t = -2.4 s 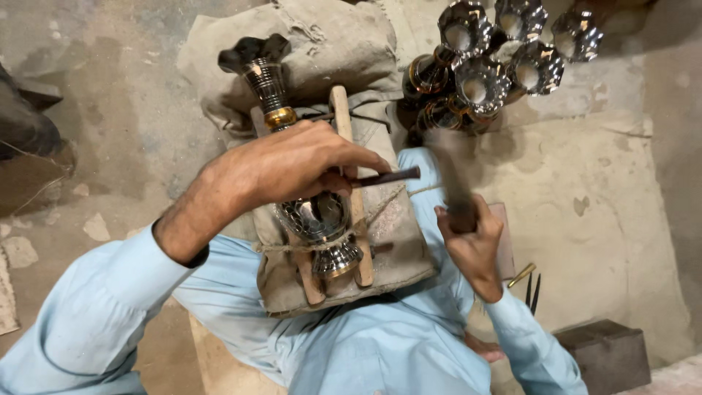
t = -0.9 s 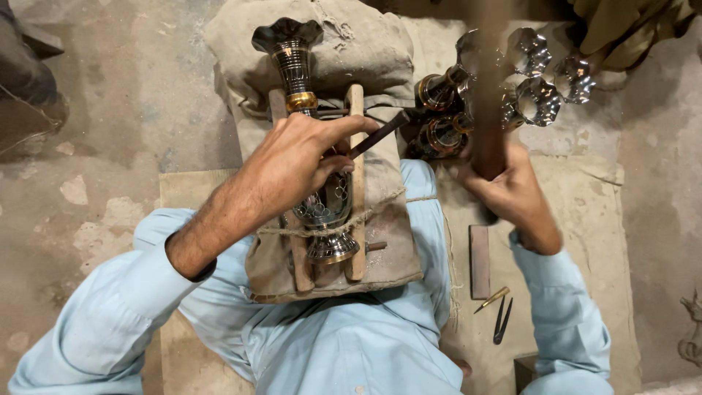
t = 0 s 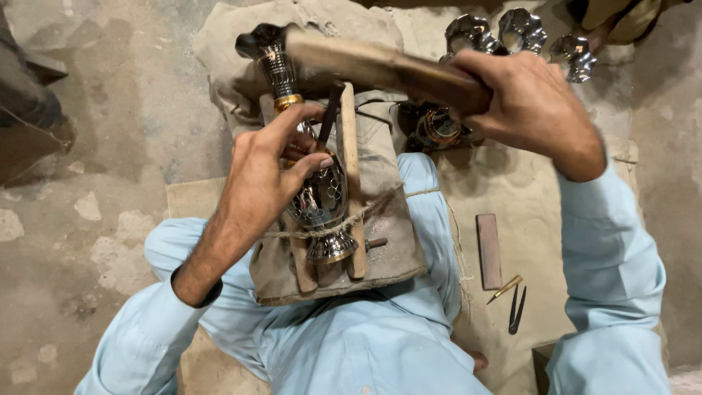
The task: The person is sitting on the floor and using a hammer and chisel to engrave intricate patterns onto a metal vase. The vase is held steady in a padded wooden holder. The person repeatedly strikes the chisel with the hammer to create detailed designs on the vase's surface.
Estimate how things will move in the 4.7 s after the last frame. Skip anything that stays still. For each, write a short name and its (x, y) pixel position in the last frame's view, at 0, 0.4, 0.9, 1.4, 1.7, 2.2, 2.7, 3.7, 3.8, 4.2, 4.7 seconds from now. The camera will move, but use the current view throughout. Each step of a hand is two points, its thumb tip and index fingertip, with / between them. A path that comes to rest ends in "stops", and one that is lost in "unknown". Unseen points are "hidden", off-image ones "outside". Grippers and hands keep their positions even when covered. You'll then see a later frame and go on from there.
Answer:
dark metal chisel: (328, 124) (329, 126) (350, 136) (360, 144) (365, 149) (372, 170) (373, 197) (334, 139) (321, 133) (305, 140) (293, 150)
long wooden mallet stick: (395, 71) (479, 82) (424, 149) (448, 135) (486, 127) (517, 161) (509, 219) (421, 106) (425, 59) (402, 1) (321, 27)
left hand: (330, 157)/(322, 107) (331, 163)/(324, 109) (343, 170)/(350, 122) (341, 172)/(360, 125) (345, 173)/(366, 131) (344, 181)/(378, 150) (338, 194)/(384, 182) (321, 168)/(327, 124) (315, 161)/(311, 115) (314, 166)/(291, 124) (310, 171)/(284, 139)
right hand: (454, 111)/(447, 77) (458, 125)/(458, 77) (449, 190)/(447, 165) (463, 179)/(470, 151) (459, 187)/(470, 162) (447, 200)/(461, 191) (452, 210)/(469, 201) (465, 135)/(468, 89) (461, 110)/(470, 67) (435, 62)/outside (434, 73)/(374, 0)

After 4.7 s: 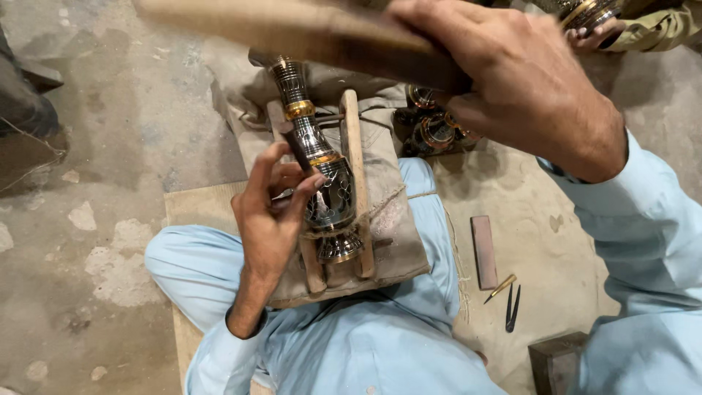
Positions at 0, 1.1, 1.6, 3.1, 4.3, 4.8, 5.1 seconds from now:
dark metal chisel: (301, 157) (347, 157) (355, 162) (363, 175) (286, 180) (295, 175) (332, 160)
long wooden mallet stick: (340, 42) (479, 102) (476, 132) (443, 146) (377, 107) (413, 115) (436, 155)
left hand: (317, 178)/(292, 147) (337, 187)/(342, 138) (341, 189)/(350, 144) (340, 195)/(363, 162) (312, 191)/(275, 168) (317, 190)/(285, 156) (332, 187)/(324, 139)
right hand: (444, 87)/(394, 19) (467, 160)/(473, 118) (460, 166)/(468, 133) (479, 170)/(477, 151) (402, 101)/(352, 57) (448, 118)/(423, 79) (457, 158)/(438, 125)

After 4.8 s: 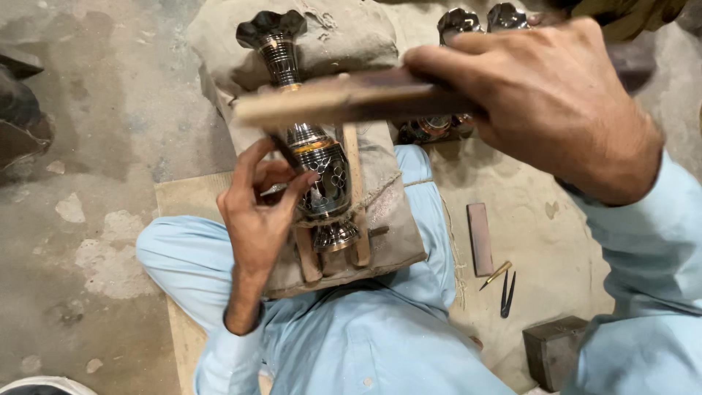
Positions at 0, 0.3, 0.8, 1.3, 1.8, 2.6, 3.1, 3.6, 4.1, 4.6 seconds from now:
dark metal chisel: (288, 157) (326, 140) (335, 138) (340, 138) (340, 143) (354, 155) (349, 157) (303, 146) (282, 156) (289, 149)
long wooden mallet stick: (411, 92) (434, 137) (422, 92) (421, 86) (439, 90) (431, 126) (436, 115) (404, 83) (391, 76) (427, 93)
left hand: (311, 173)/(277, 136) (327, 169)/(318, 118) (328, 167)/(326, 120) (331, 168)/(335, 123) (326, 172)/(332, 128) (337, 180)/(352, 139) (331, 179)/(348, 134) (316, 170)/(291, 131) (307, 173)/(272, 147) (311, 168)/(278, 136)
right hand: (448, 95)/(422, 53) (455, 140)/(436, 105) (472, 114)/(470, 73) (466, 124)/(463, 85) (464, 127)/(468, 84) (473, 150)/(474, 123) (479, 141)/(479, 113) (449, 94)/(410, 40) (408, 77)/(362, 42) (462, 100)/(423, 56)

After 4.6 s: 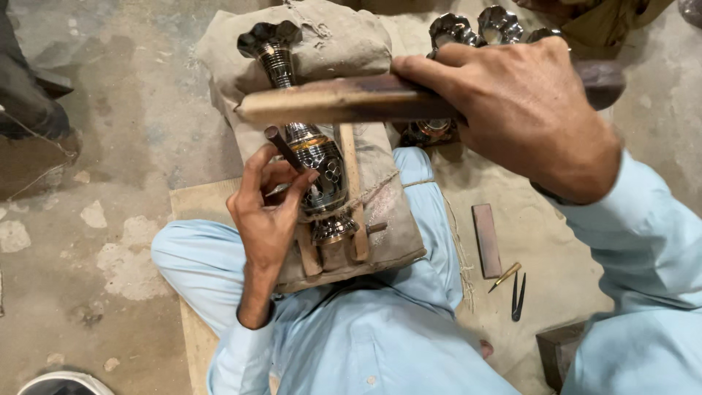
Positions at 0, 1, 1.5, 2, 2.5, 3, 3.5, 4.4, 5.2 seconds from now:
dark metal chisel: (288, 155) (309, 146) (314, 151) (324, 152) (353, 170) (332, 157) (318, 154) (305, 161) (314, 160)
long wooden mallet stick: (411, 97) (398, 89) (391, 86) (401, 107) (446, 149) (441, 122) (395, 96) (420, 135) (392, 81)
left hand: (310, 173)/(277, 143) (315, 170)/(299, 132) (319, 176)/(306, 136) (321, 177)/(316, 137) (334, 189)/(354, 153) (324, 180)/(326, 140) (320, 178)/(310, 138) (321, 180)/(295, 146) (321, 180)/(303, 146)
right hand: (445, 102)/(405, 63) (445, 109)/(415, 60) (450, 116)/(431, 61) (446, 126)/(438, 79) (460, 172)/(464, 139) (473, 162)/(476, 116) (448, 123)/(435, 76) (437, 144)/(412, 106) (438, 136)/(418, 75)

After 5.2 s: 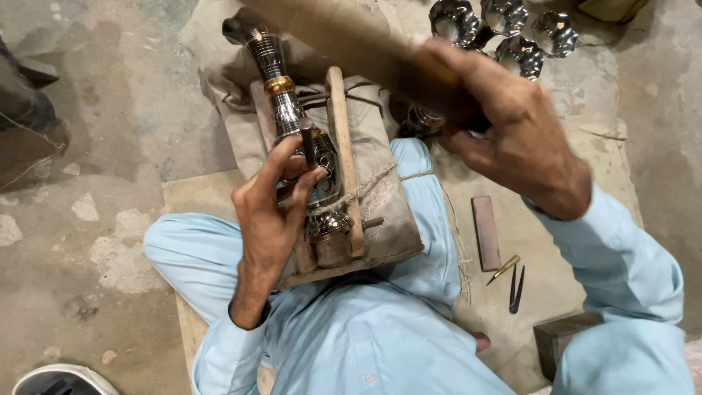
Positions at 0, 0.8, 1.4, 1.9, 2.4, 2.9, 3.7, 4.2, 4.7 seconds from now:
dark metal chisel: (309, 150) (350, 160) (323, 155) (294, 167) (295, 164) (299, 166) (314, 162) (307, 171) (305, 177)
long wooden mallet stick: (389, 64) (448, 137) (463, 84) (387, 78) (397, 112) (384, 93) (418, 126) (423, 126) (432, 136)
left hand: (317, 171)/(297, 136) (335, 183)/(351, 142) (319, 177)/(316, 140) (310, 180)/(293, 151) (311, 178)/(282, 146) (314, 178)/(285, 152) (315, 182)/(302, 146) (311, 185)/(293, 156) (318, 186)/(290, 158)
right hand: (439, 124)/(416, 57) (470, 160)/(473, 141) (471, 138)/(470, 97) (437, 123)/(421, 73) (434, 122)/(406, 79) (450, 124)/(427, 66) (469, 126)/(437, 90) (475, 122)/(467, 88) (465, 124)/(427, 97)

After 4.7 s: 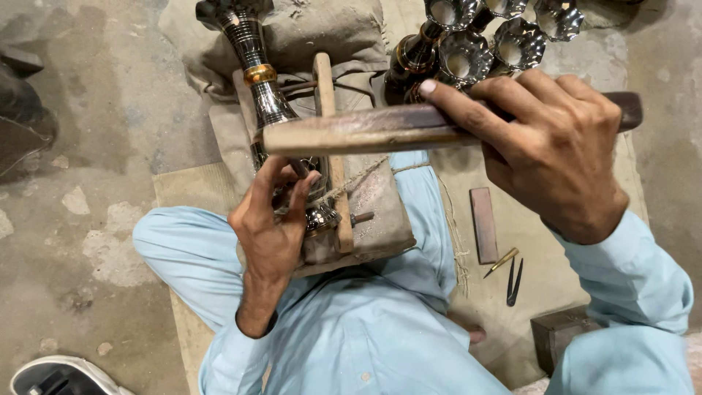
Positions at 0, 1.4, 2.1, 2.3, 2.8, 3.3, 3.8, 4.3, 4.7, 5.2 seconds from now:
dark metal chisel: (299, 169) (251, 115) (263, 107) (260, 110) (273, 106) (307, 98) (262, 105) (251, 180) (256, 179) (262, 185)
long wooden mallet stick: (433, 126) (422, 52) outside outside outside outside (447, 50) (357, 120) (344, 108) (369, 129)
left hand: (313, 178)/(284, 149) (285, 139)/(244, 106) (294, 137)/(253, 101) (291, 135)/(251, 103) (299, 134)/(262, 96) (312, 136)/(298, 80) (277, 133)/(243, 87) (264, 210)/(253, 162) (268, 204)/(256, 157) (272, 213)/(260, 165)
right hand: (468, 113)/(429, 84) (478, 89)/(456, 18) outside (435, 4)/outside outside (496, 45)/outside (496, 105)/(489, 50) (368, 177)/(340, 121) (360, 177)/(329, 111) (373, 187)/(340, 122)

